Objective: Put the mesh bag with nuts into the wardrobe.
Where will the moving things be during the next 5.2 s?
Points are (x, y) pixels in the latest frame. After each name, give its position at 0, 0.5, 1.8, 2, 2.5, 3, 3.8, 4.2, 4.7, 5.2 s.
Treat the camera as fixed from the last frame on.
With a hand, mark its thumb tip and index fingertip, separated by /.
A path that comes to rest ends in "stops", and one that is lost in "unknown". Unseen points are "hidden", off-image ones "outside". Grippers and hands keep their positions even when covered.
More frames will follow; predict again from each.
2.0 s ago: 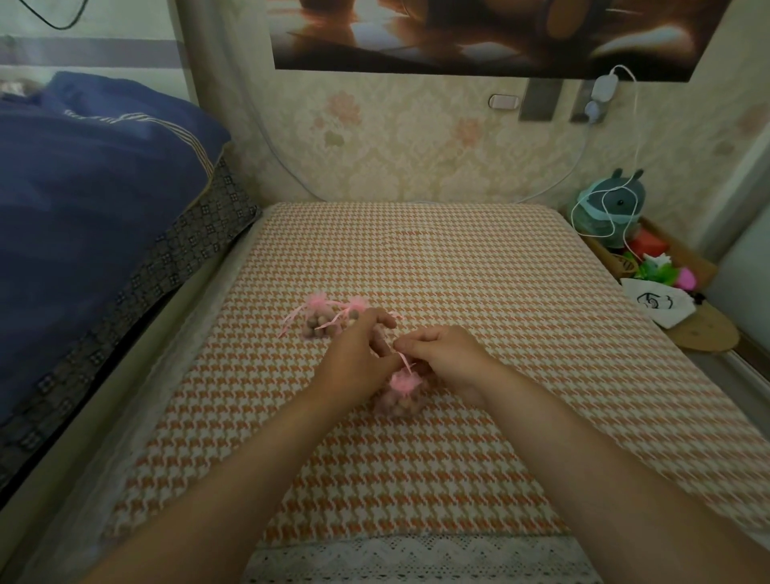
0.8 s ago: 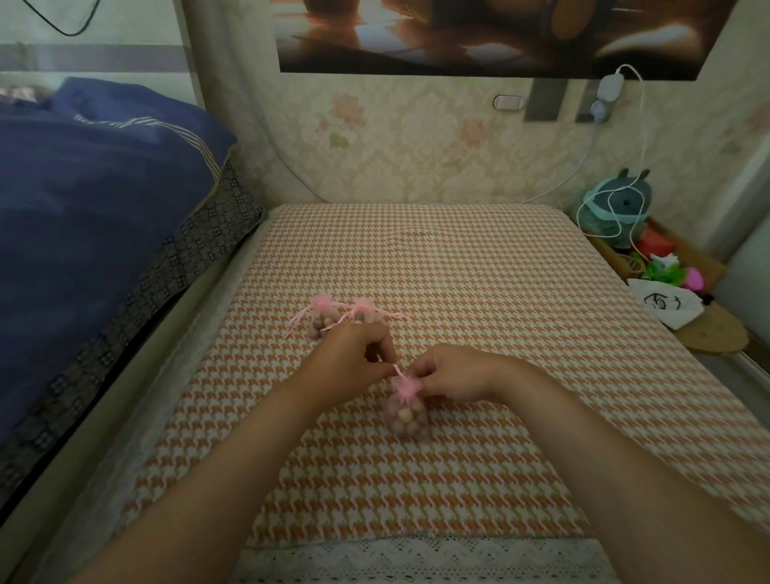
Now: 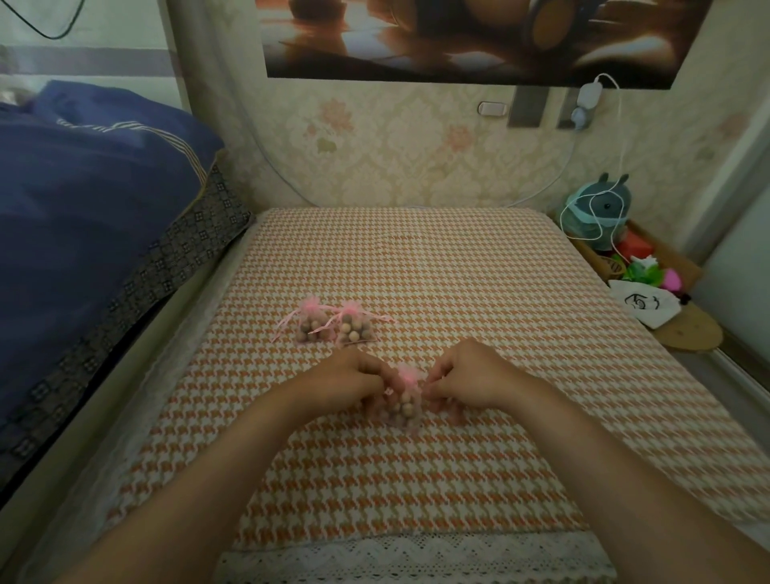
pink mesh bag of nuts: (404, 400) (408, 403) (411, 411) (416, 410) (416, 411) (413, 412) (418, 412) (418, 417) (412, 408) (411, 407)
left hand: (376, 388)/(398, 394) (404, 379)/(407, 378) (416, 387)/(408, 359) (419, 390)/(412, 367) (412, 384)/(420, 375) (413, 387)/(417, 381) (416, 384)/(412, 379) (421, 388)/(418, 383) (405, 387)/(403, 394) (385, 380)/(385, 391)
right hand: (426, 393)/(427, 399) (431, 379)/(426, 383) (411, 391)/(407, 386) (418, 374)/(415, 371) (421, 383)/(421, 386) (421, 396)/(418, 401) (416, 389)/(413, 396) (419, 385)/(411, 392) (423, 384)/(425, 372) (430, 388)/(434, 380)

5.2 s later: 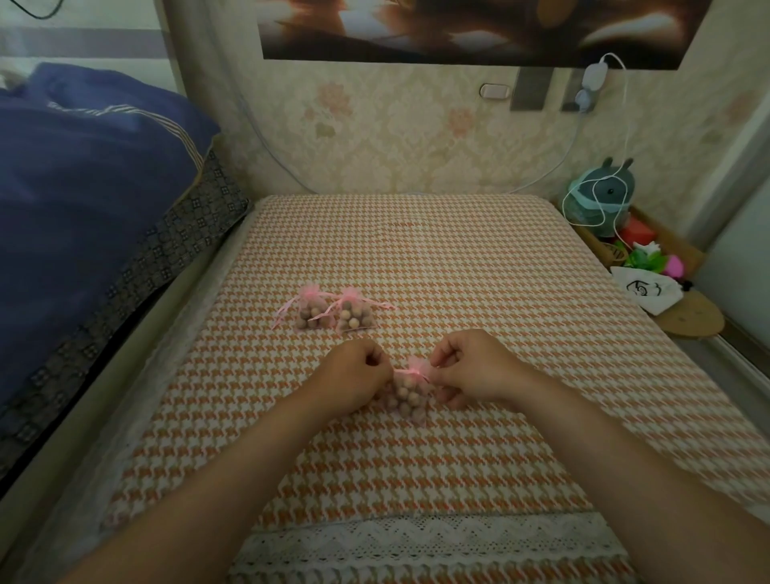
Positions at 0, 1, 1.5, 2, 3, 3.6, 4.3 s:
pink mesh bag of nuts: (411, 391) (431, 377) (419, 361) (419, 361) (419, 361) (419, 361) hidden
pink mesh bag of nuts: (354, 311) (354, 311) (354, 311) (345, 309) (342, 388) stops
left hand: (385, 366)/(385, 377) (424, 371)/(409, 353) (405, 330)/(390, 320) (346, 313)/(344, 316) (342, 352)/(351, 366) (361, 357)/(360, 365) (352, 357)/(354, 367)
right hand: (430, 374)/(434, 366) (433, 371)/(424, 373) (442, 311)/(433, 304) (347, 297)/(364, 322) (352, 371)/(355, 383) (363, 369)/(355, 376) (363, 353)/(349, 342)

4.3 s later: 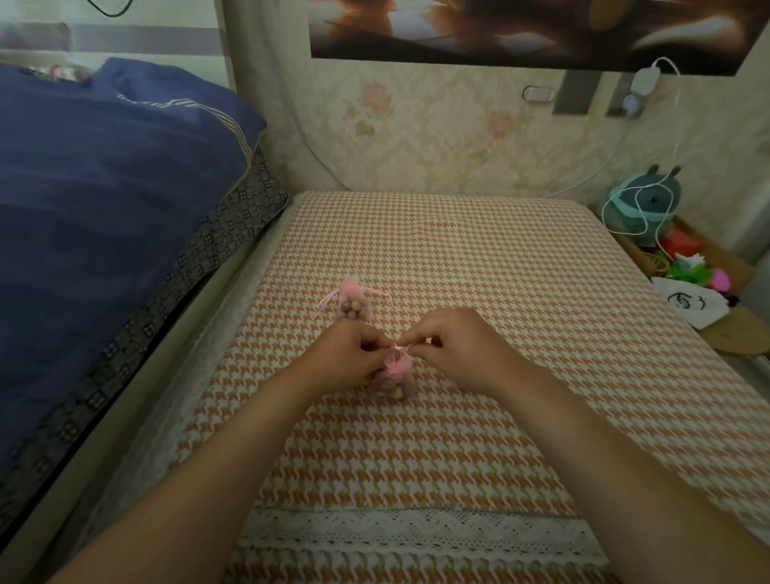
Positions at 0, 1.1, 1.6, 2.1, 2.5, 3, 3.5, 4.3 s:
pink mesh bag of nuts: (395, 379) (393, 366) (399, 372) (403, 370) (401, 375) (406, 375) (407, 379) (413, 380)
left hand: (395, 350)/(396, 360) (375, 355)/(391, 341) (396, 344)/(405, 346) (405, 341)/(400, 330) (406, 350)/(400, 323) (402, 351)/(406, 333) (396, 351)/(401, 340) (413, 354)/(415, 362)
right hand: (407, 346)/(393, 335) (407, 347)/(401, 353) (406, 350)/(403, 357) (407, 345)/(395, 345) (403, 351)/(396, 350) (407, 339)/(405, 342) (410, 351)/(405, 357) (413, 354)/(415, 365)

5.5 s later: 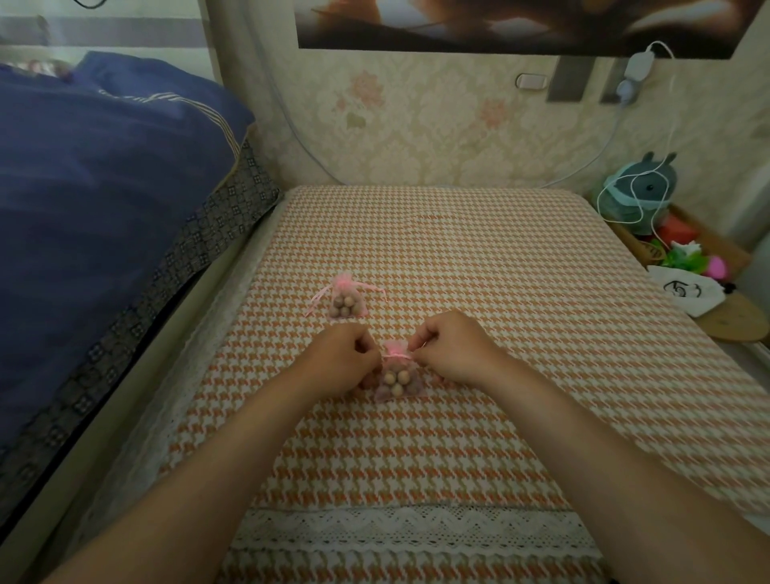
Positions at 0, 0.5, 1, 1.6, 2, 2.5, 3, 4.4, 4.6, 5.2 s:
pink mesh bag of nuts: (398, 374) (400, 374) (409, 338) (400, 329) stops
pink mesh bag of nuts: (344, 299) (344, 299) (344, 299) (333, 300) (341, 325) (378, 382) stops
left hand: (375, 353)/(372, 361) (399, 362)/(386, 352) (402, 313)/(397, 298) (340, 296)/(339, 302) (347, 333)/(345, 326) (367, 383)/(381, 368) (379, 337)/(385, 350) (364, 351)/(361, 366) (353, 344)/(361, 343) (365, 372)/(378, 363)
right hand: (415, 351)/(411, 354) (406, 366)/(406, 355) (416, 310)/(410, 294) (348, 308)/(346, 297) (373, 328)/(354, 322) (388, 344)/(382, 350) (382, 348)/(381, 363) (402, 358)/(398, 367) (414, 364)/(409, 367) (392, 350)/(391, 357)

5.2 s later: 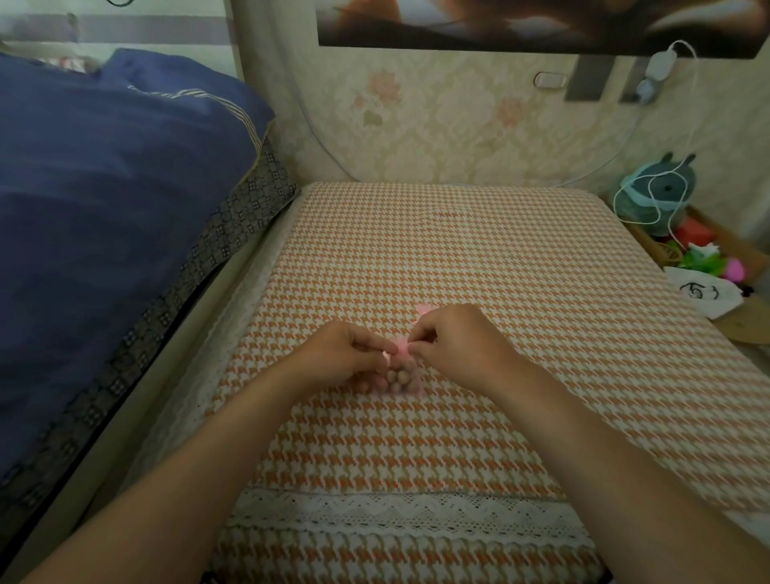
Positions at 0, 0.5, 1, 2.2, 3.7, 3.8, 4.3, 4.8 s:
pink mesh bag of nuts: (487, 336) (487, 336) (487, 336) (487, 336) hidden hidden hidden (478, 354)
pink mesh bag of nuts: (399, 371) (398, 375) (402, 374) (405, 375) (412, 372) (413, 369) (410, 370) (422, 359)
left hand: (385, 363)/(397, 355) (397, 342)/(403, 341) (400, 341)/(405, 344) (396, 345)/(399, 348) (404, 346)/(406, 351) (396, 351)/(396, 358) (379, 348)/(379, 356) (430, 363)/(414, 378)
right hand: (412, 343)/(410, 349) (407, 352)/(399, 362) (409, 348)/(405, 351) (400, 342)/(397, 345) (414, 343)/(419, 359) (424, 348)/(431, 366) (438, 350)/(445, 366) (478, 331)/(492, 337)

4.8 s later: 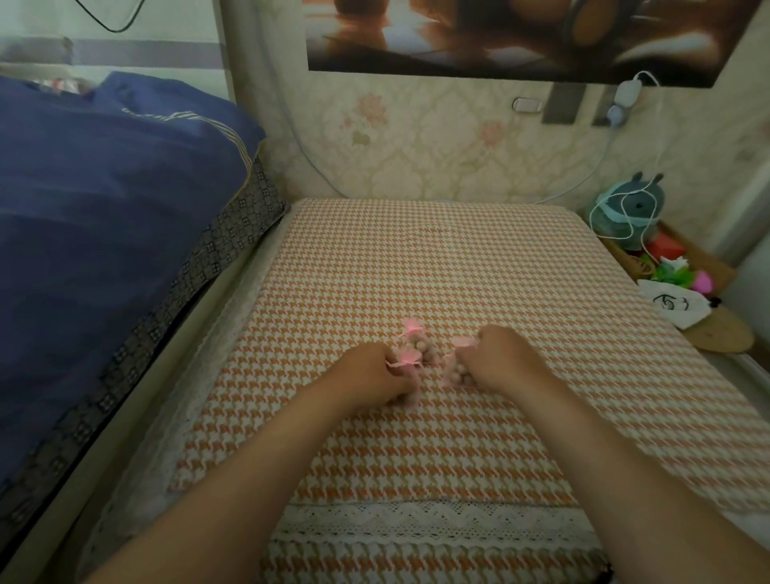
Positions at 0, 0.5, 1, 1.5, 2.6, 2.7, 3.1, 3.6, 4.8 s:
pink mesh bag of nuts: (460, 365) (448, 364) (404, 336) (427, 255) hidden hidden hidden hidden hidden
pink mesh bag of nuts: (407, 371) (382, 339) (378, 322) (396, 261) hidden hidden hidden hidden hidden
left hand: (414, 375)/(399, 389) (392, 340)/(378, 348) (387, 323)/(376, 328) (409, 253)/(401, 259) unknown
right hand: (461, 343)/(474, 349) (439, 356)/(445, 362) (391, 325)/(406, 336) (420, 254)/(419, 262) unknown

